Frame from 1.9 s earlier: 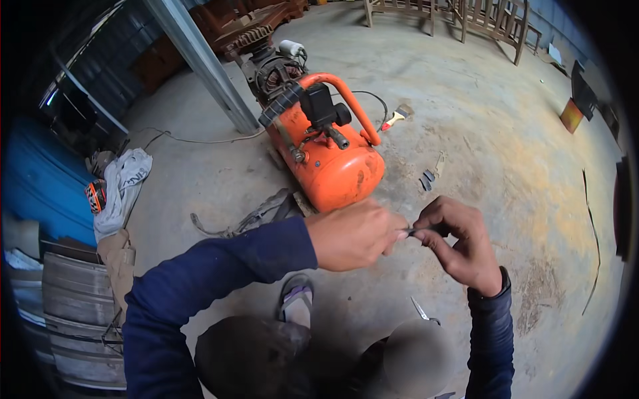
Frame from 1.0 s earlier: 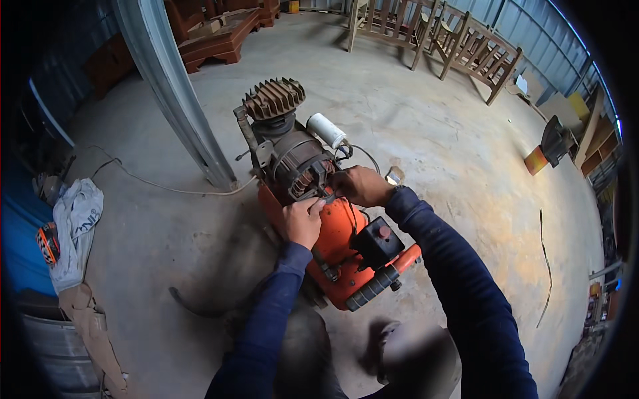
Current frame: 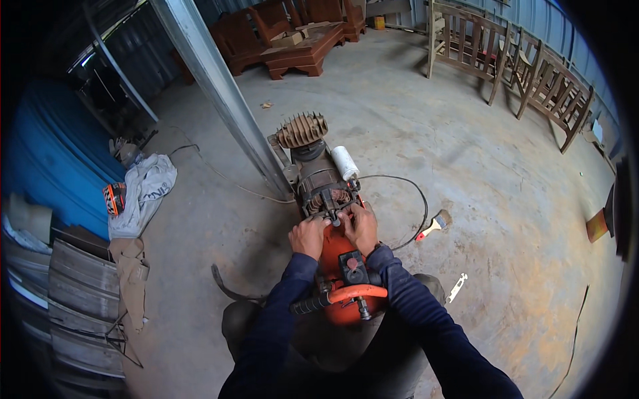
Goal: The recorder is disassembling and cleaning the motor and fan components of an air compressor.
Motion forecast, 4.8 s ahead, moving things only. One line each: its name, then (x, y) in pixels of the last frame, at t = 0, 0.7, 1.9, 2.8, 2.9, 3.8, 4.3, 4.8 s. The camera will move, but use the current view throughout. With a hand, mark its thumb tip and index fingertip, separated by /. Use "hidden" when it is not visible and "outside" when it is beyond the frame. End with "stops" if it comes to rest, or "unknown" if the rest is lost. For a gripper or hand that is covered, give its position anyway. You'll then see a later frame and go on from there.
small dark rubber strip: (332, 216) (331, 200) (338, 218) (344, 223) (345, 225) hidden hidden hidden
left hand: (326, 222)/(320, 221) (319, 203)/(331, 198) (329, 227)/(340, 220) (338, 216)/(348, 221) (338, 216)/(350, 220) (345, 215)/(349, 212) (343, 217)/(347, 215) (351, 213)/(356, 210)
right hand: (339, 212)/(346, 212) (319, 247)/(328, 243) (336, 232)/(345, 227) (337, 229)/(349, 226) (338, 228)/(348, 224) (343, 214)/(331, 194) (344, 216)/(325, 196) (354, 209)/(341, 194)

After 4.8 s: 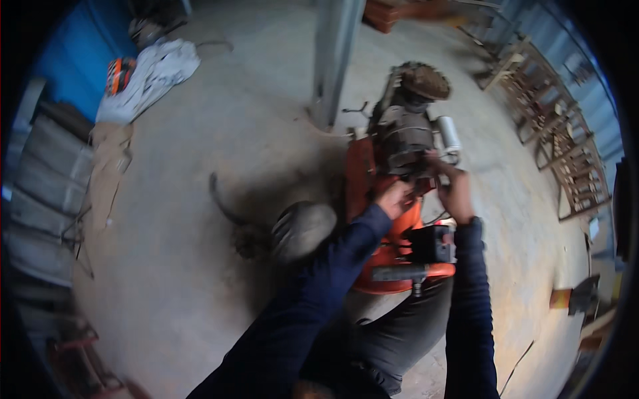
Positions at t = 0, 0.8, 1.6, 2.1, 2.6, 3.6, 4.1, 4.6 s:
dirty plastic cooling fan: (250, 241) (233, 226) (252, 165) (350, 157) (521, 165) (421, 139) (475, 101) (443, 71)
left hand: (412, 180)/(416, 179) (429, 182)/(434, 190) (399, 161)/(403, 165) (393, 162)/(399, 168) (383, 164)/(391, 172) (389, 162)/(396, 164) (387, 165)/(395, 169) (388, 171)/(398, 177)
right hand: (434, 180)/(430, 161) (299, 294)/(296, 298) (355, 292)/(355, 285) (297, 269)/(312, 255) (517, 276)/(496, 253) (426, 179)/(423, 172) (490, 215)/(497, 195) (436, 195)/(462, 198)

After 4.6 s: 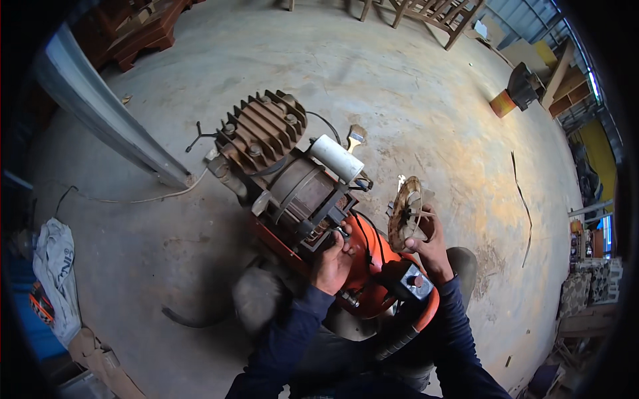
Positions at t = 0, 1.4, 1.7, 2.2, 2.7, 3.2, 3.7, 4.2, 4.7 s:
dirty plastic cooling fan: (405, 213) (334, 188) (326, 178) (309, 172) (296, 169) (317, 142) (341, 144) (333, 182) (329, 192)
small dark rubber strip: (340, 234) (320, 225) (319, 225) (312, 224) (305, 221) (295, 224) (288, 216) (296, 195) (298, 198)
left hand: (336, 231)/(345, 223) (312, 227)/(319, 215) (313, 228)/(319, 217) (305, 226)/(310, 215) (300, 224)/(303, 212) (290, 224)/(290, 215) (279, 216)/(283, 207) (290, 197)/(294, 188) (292, 199)/(297, 190)
right hand: (403, 245)/(415, 203) (338, 195)/(338, 188) (332, 193)/(331, 182) (318, 186)/(313, 172) (307, 185)/(298, 169) (323, 161)/(319, 144) (345, 158)/(341, 147) (350, 194)/(331, 172) (351, 195)/(333, 178)

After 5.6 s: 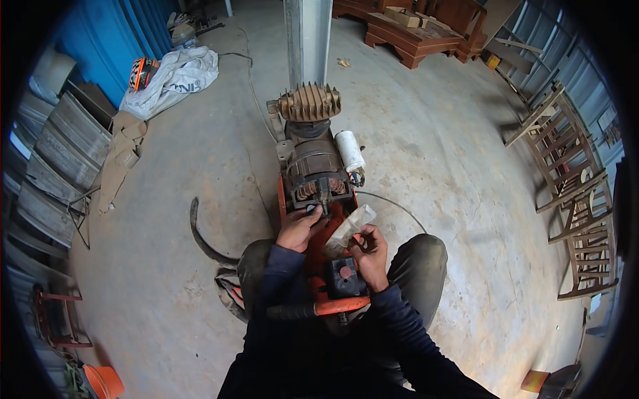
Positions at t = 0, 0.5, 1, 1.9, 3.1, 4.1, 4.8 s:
dirty plastic cooling fan: (350, 228) (352, 230) (337, 221) (343, 223) (337, 224) (329, 244) (311, 247)
small dark rubber strip: (323, 210) (327, 210) hidden hidden hidden hidden (309, 230)
left hand: (318, 206)/(320, 206) (322, 208)/(322, 203) (316, 215)/(321, 207) (327, 216)/(326, 208) (310, 220)/(320, 213) (309, 235)/(313, 228) (303, 237)/(311, 221)
right hand: (350, 245)/(360, 231) (349, 243)/(359, 230) (348, 229)/(348, 215) (342, 234)/(349, 210) (331, 234)/(352, 203) (344, 240)/(351, 223) (327, 248)/(326, 233)

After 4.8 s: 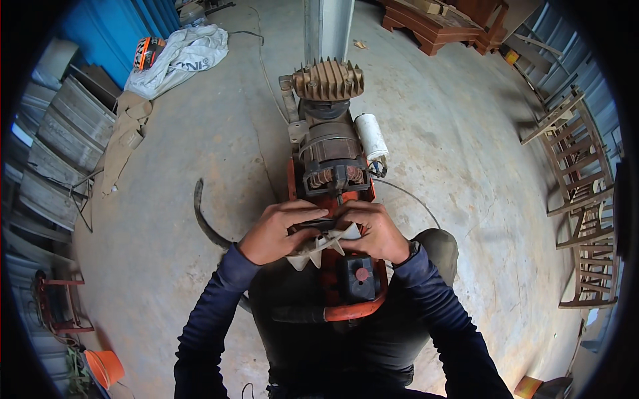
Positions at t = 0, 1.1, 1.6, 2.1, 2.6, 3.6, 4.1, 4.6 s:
dirty plastic cooling fan: (323, 242) (328, 238) (328, 240) (329, 241) (330, 242) (345, 225) stops
left hand: (314, 230)/(324, 213) (321, 215)/(323, 212) (312, 224)/(320, 218) (302, 231)/(314, 227) (297, 249)/(313, 232) (320, 237)/(331, 213) (322, 231)/(328, 210) (330, 227)/(328, 210)
right hand: (340, 243)/(340, 227) (349, 244)/(346, 222) (353, 244)/(346, 229) (356, 247)/(346, 234) (360, 248)/(348, 237) (353, 231)/(355, 215) (355, 225)/(355, 210) (356, 221)/(356, 207)

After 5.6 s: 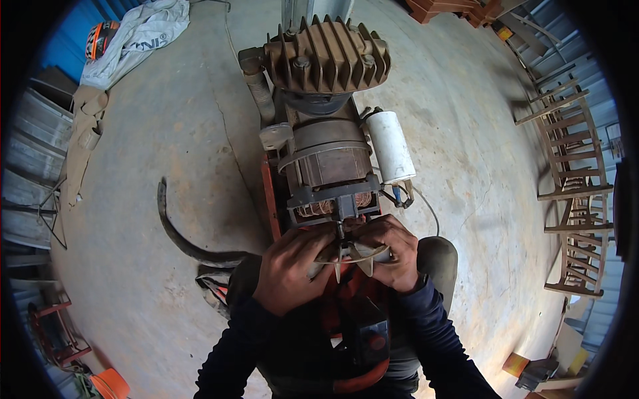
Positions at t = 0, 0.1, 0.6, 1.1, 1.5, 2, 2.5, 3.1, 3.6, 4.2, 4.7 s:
dirty plastic cooling fan: (347, 255) (346, 255) (355, 241) (356, 245) (348, 240) (346, 233) (345, 243) (349, 256) (349, 257) (351, 248) (350, 251)
left hand: (330, 257)/(331, 238) (329, 257)/(330, 238) (333, 259)/(323, 246) (338, 253)/(327, 236) (338, 251)/(325, 229) (332, 249)/(314, 225) (331, 253)/(324, 228) (334, 248)/(307, 245) (314, 267)/(308, 249) (318, 254)/(318, 235) (339, 260)/(316, 250)
right hand: (363, 256)/(364, 238) (362, 256)/(363, 237) (362, 240)/(393, 216) (364, 258)/(349, 248) (386, 231)/(354, 221) (338, 253)/(382, 215) (332, 254)/(376, 217) (344, 258)/(366, 241) (343, 258)/(372, 240) (375, 249)/(378, 231) (383, 237)/(369, 240)

